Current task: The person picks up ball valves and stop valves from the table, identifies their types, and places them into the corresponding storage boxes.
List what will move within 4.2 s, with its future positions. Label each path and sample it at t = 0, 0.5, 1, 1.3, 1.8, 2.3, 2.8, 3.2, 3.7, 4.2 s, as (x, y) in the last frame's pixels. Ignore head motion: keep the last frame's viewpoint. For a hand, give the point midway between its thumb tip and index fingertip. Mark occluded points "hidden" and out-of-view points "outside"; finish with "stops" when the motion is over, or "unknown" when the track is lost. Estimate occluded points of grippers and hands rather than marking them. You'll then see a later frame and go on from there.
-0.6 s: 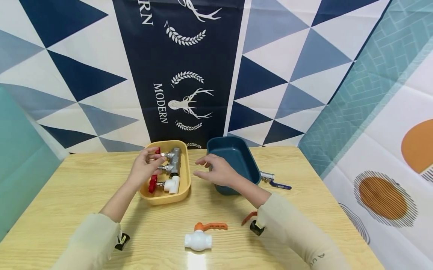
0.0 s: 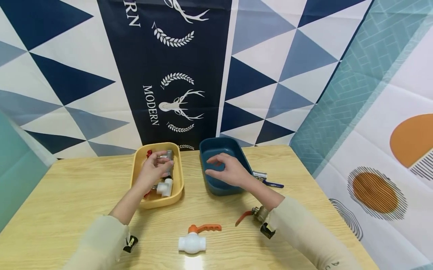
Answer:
left hand: (177, 157) (188, 159) (198, 160) (204, 161) (209, 163) (211, 165) (212, 168) stops
right hand: (214, 168) (229, 166) (245, 163) (255, 164) (263, 165) (265, 168) (267, 172) (265, 174) (263, 175) (261, 176)

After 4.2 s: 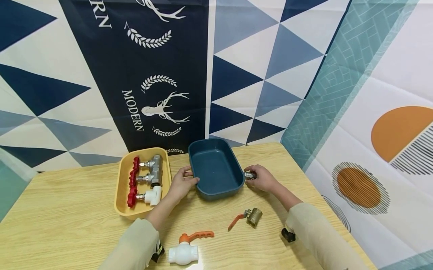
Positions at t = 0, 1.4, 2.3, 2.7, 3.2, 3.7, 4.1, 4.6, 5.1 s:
silver ball valve with blue lever: (250, 175) (247, 170) (232, 159) (222, 154) (212, 150) (207, 150) (201, 151) (195, 151) (191, 152)
right hand: (253, 177) (255, 171) (244, 160) (236, 157) (229, 156) (224, 155) (219, 156) (214, 156) (210, 158)

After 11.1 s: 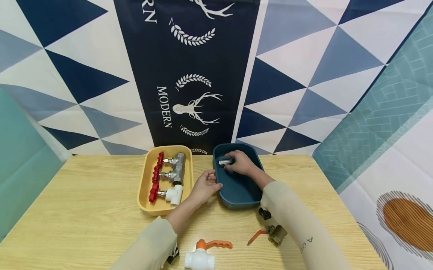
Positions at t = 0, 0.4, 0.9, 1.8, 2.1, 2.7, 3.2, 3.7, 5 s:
right hand: (232, 161) (234, 159) (237, 159) (247, 163) (252, 166) (260, 171) (268, 177) (273, 190) (277, 228)

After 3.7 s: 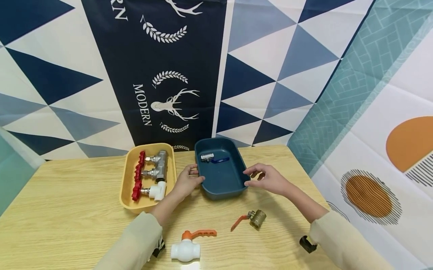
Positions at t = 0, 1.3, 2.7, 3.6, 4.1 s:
brass ball valve with red lever: (254, 218) (253, 218) (251, 218) (252, 213) (253, 203)
right hand: (252, 178) (256, 212) (257, 224) (256, 219) (257, 210)

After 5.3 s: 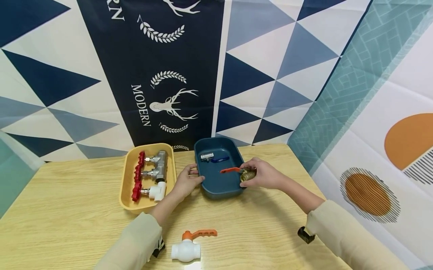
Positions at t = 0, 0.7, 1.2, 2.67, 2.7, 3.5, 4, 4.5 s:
brass ball valve with red lever: (244, 174) (236, 166) (233, 161) (223, 149) (223, 150) (218, 149) stops
right hand: (247, 178) (239, 169) (237, 163) (227, 152) (227, 152) (222, 151) stops

